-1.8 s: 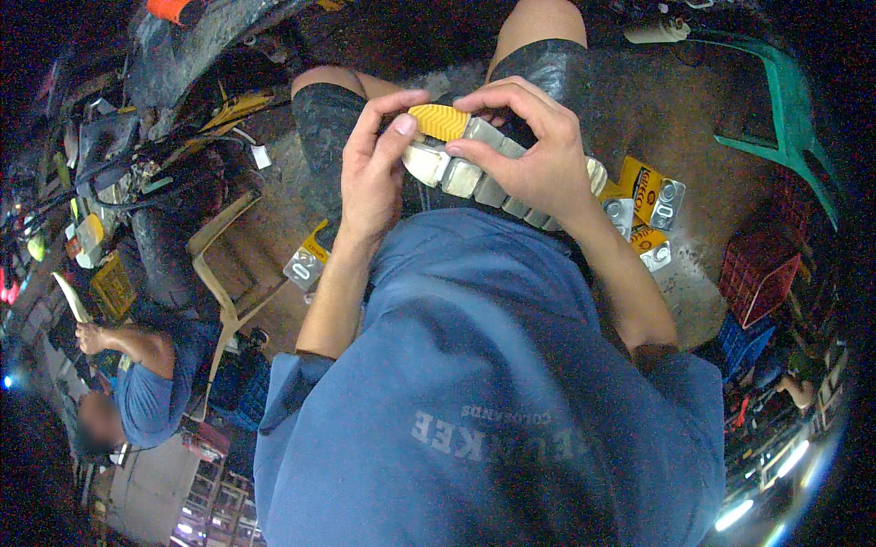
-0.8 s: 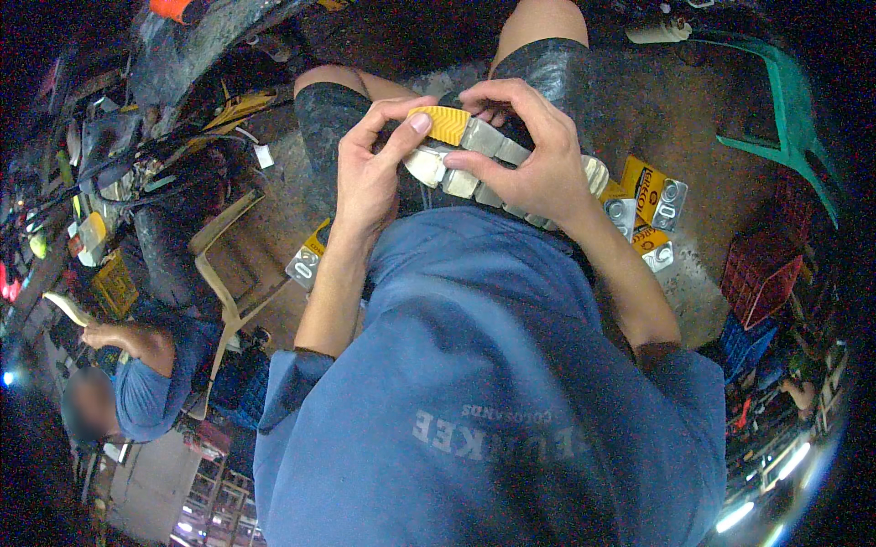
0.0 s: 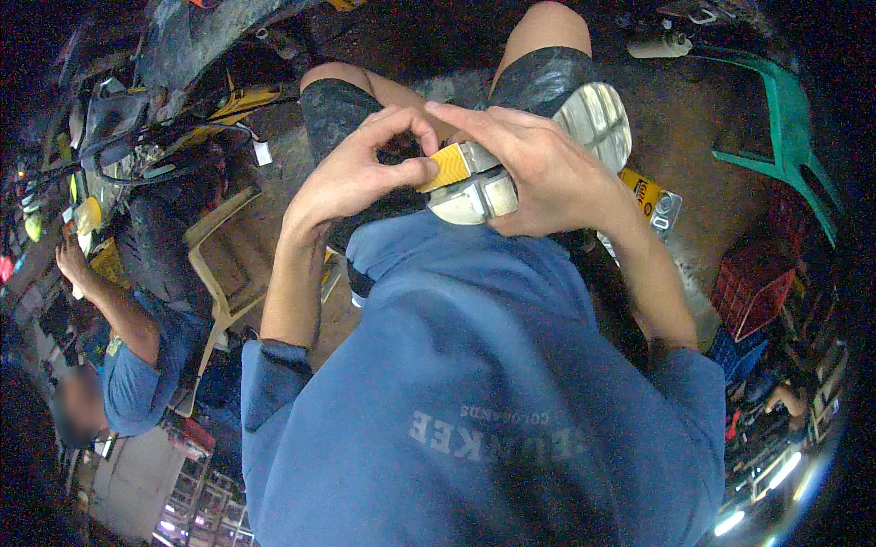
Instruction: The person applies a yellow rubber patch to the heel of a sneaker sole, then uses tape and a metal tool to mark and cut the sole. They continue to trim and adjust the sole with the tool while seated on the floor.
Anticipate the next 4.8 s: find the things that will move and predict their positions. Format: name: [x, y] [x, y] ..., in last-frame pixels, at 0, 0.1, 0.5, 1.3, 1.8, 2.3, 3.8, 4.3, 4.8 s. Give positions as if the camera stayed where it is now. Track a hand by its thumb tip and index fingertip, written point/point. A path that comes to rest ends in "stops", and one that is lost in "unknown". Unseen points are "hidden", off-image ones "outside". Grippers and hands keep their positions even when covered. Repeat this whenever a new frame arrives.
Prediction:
black sneaker with white sole: [527, 153] [529, 151] [529, 74] outside outside outside [701, 10] [747, 31] [801, 106]
yellow rubber patch: [446, 167] [449, 171] [475, 166] [626, 186] [628, 159] [520, 93] [417, 39] [484, 10] outside
left hand: [430, 172]/[434, 149] [438, 173]/[447, 140] [456, 181]/[450, 79] [620, 159]/outside [627, 155]/[631, 85] [530, 128]/[444, 23] [397, 29]/outside [487, 28]/outside outside
right hand: [487, 200]/[433, 104] [498, 197]/[433, 111] [529, 176]/[467, 109] [599, 99]/[696, 18] [691, 133]/[699, 14] [556, 123]/[757, 55] [631, 86]/[772, 63] [706, 111]/[786, 104] [769, 148]/[817, 163]

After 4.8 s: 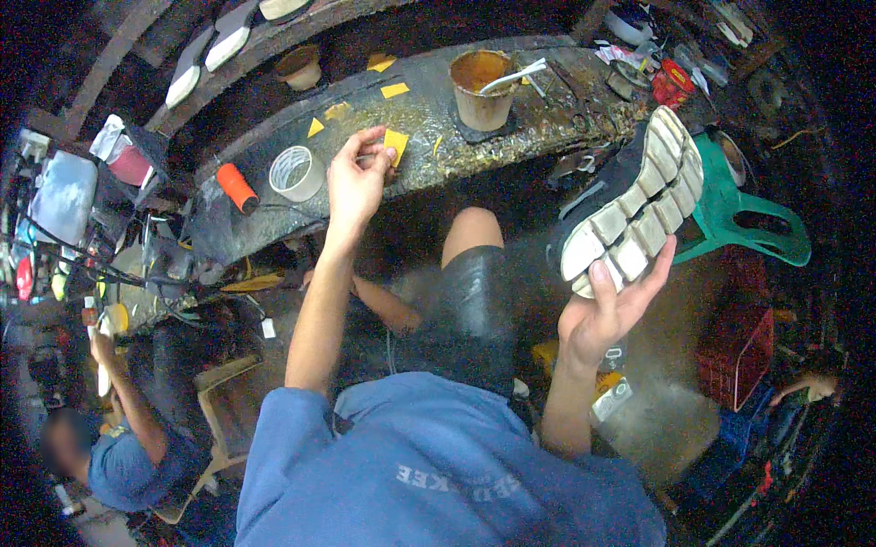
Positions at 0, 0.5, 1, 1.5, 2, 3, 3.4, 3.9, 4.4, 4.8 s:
black sneaker with white sole: [630, 202] [616, 195] [378, 200] [372, 236] [362, 260] [378, 337] [379, 320] [367, 326] [378, 337] [381, 349]
left hand: [390, 150]/[384, 130] [421, 162]/[423, 147] [369, 306]/[355, 234] [354, 273]/[365, 237] [335, 335]/[329, 260] [338, 382]/[340, 322] [327, 351]/[334, 302] [316, 354]/[320, 312] [336, 375]/[343, 335] [351, 390]/[344, 353]
right hand: [599, 263]/[668, 231] [586, 270]/[655, 223] [398, 322]/[446, 215] [384, 318]/[431, 226] [376, 341]/[414, 260] [447, 270]/[449, 260] [470, 275]/[470, 264] [458, 265]/[457, 261] [443, 277]/[446, 271] [319, 204]/[311, 177]

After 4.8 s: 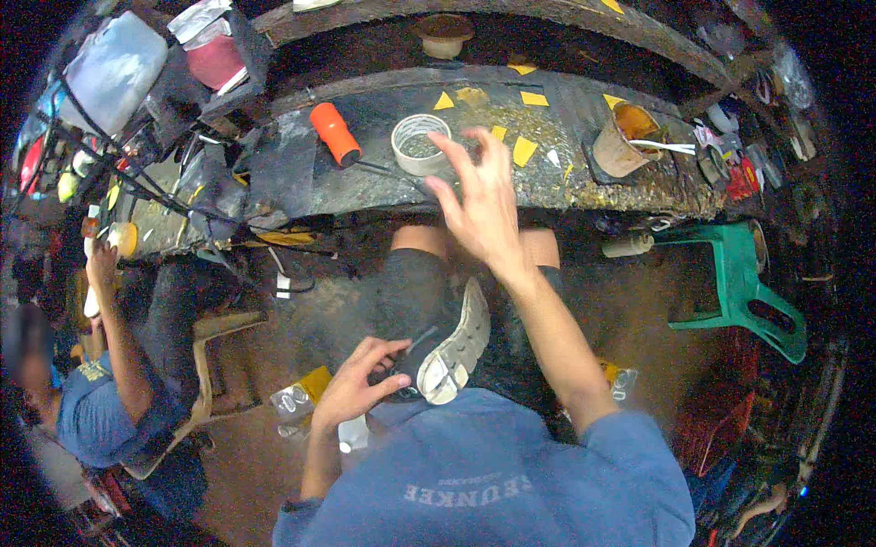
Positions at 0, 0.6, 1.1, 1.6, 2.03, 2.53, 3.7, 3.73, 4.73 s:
black sneaker with white sole: [449, 349] [467, 335] stops
roll of clear tape: [420, 144] [526, 266] [520, 282] [510, 290] [516, 281] [512, 285] [511, 303] [510, 305] [509, 314]
left hand: [408, 385]/[405, 344] [463, 271]/[468, 229] [532, 321]/[494, 239] [502, 325]/[493, 262] [499, 325]/[484, 261] [504, 331]/[463, 250] [500, 339]/[503, 283] [498, 342]/[511, 292] [500, 341]/[504, 312]
right hand: [441, 184]/[444, 153] [566, 290]/[544, 275] [534, 327]/[530, 309] [512, 332]/[525, 316] [505, 328]/[515, 307] [515, 326]/[546, 299] [536, 295]/[542, 285] [535, 296]/[540, 286] [526, 312]/[523, 294]

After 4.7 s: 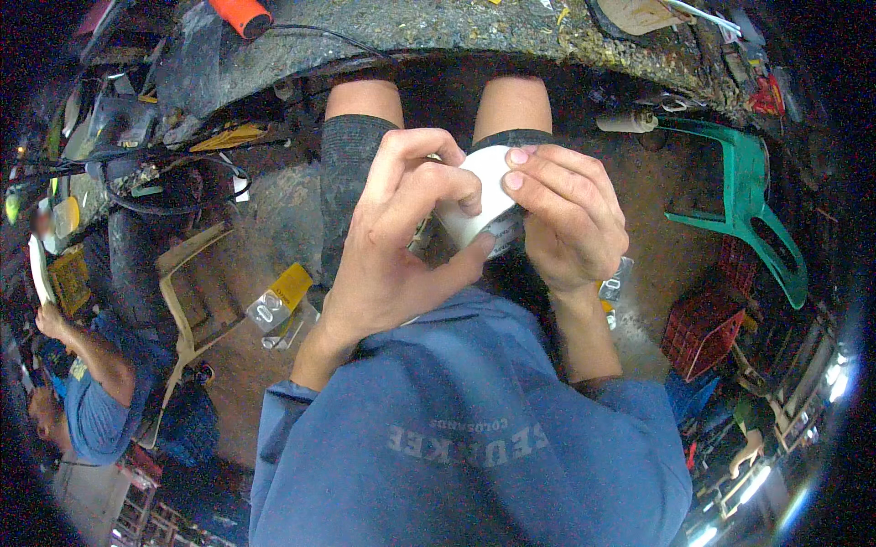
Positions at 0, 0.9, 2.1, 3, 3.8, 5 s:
roll of clear tape: [485, 200] [484, 201] [479, 194] [503, 213] [503, 220] [477, 171]
left hand: [474, 236]/[476, 197] [475, 236]/[467, 202] [476, 251]/[466, 222] [479, 235]/[479, 209] [487, 244]/[501, 175] [409, 138]/[406, 134]
right hand: [511, 194]/[506, 170] [513, 197]/[504, 174] [509, 193]/[501, 171] [522, 192]/[516, 173] [523, 188]/[525, 176] [465, 223]/[505, 206]

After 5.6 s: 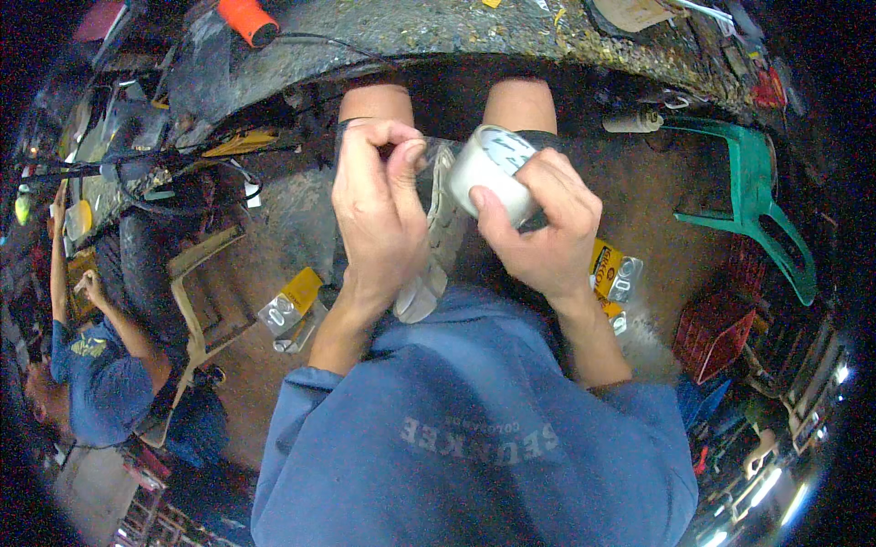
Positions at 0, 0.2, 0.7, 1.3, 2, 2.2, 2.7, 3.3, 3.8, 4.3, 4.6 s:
black sneaker with white sole: [435, 239] [435, 239] [435, 239] [407, 245] [422, 239] stops
roll of clear tape: [493, 175] [506, 171] [470, 167] [487, 222] [470, 234] [487, 211] [479, 172] [465, 155] [456, 122] outside outside
metal scissors: hidden hidden hidden hidden hidden hidden hidden [729, 58] [707, 50] [730, 88] [754, 168]
left hand: [415, 142]/[411, 138] [420, 139]/[417, 132] [406, 160]/[398, 141] [425, 322]/[397, 244] [416, 304]/[372, 228] [445, 225]/[424, 182] [424, 162]/[439, 153] [417, 136]/[426, 127] [436, 54]/[411, 60] outside outside
right hand: [481, 196]/[504, 175] [484, 176]/[497, 146] [454, 159]/[460, 148] [456, 213]/[463, 200] [434, 230]/[442, 218] [462, 195]/[464, 184] [464, 185]/[474, 120] [469, 159]/[487, 110] [689, 59]/[703, 64] [722, 79]/[720, 78] [726, 192]/[709, 145]

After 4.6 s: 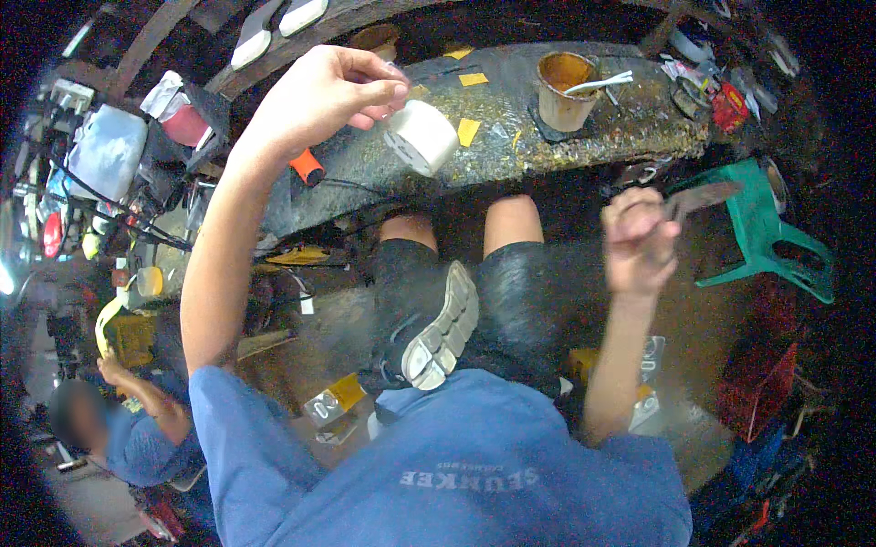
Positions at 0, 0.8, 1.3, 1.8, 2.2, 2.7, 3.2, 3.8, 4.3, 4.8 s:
roll of clear tape: [419, 137] [444, 144] [429, 131] [389, 110] [350, 95] [350, 95] hidden hidden hidden hidden
metal scissors: [673, 208] [418, 179] [409, 174] [380, 145] [354, 156] [671, 155] [687, 121] hidden hidden hidden
strip of clear tape: hidden hidden hidden hidden [326, 108] [375, 209] [389, 253] [457, 263] [446, 287] [474, 283]
left hand: [398, 89]/[399, 92] [422, 105]/[416, 103] [399, 120]/[389, 104] [363, 88]/[359, 83] [312, 91]/[317, 94] [318, 206]/[356, 203] [341, 245]/[380, 243] [404, 255]/[444, 255] [395, 262]/[433, 265] [440, 410]/[420, 329]
right hand: [666, 240]/[643, 208] [425, 212]/[368, 244] [423, 202]/[381, 241] [375, 149]/[383, 190] [364, 158]/[362, 204] [650, 144]/[674, 173] [664, 120]/[671, 116] [457, 273]/[450, 254] [454, 278]/[457, 271] [487, 281]/[486, 279]

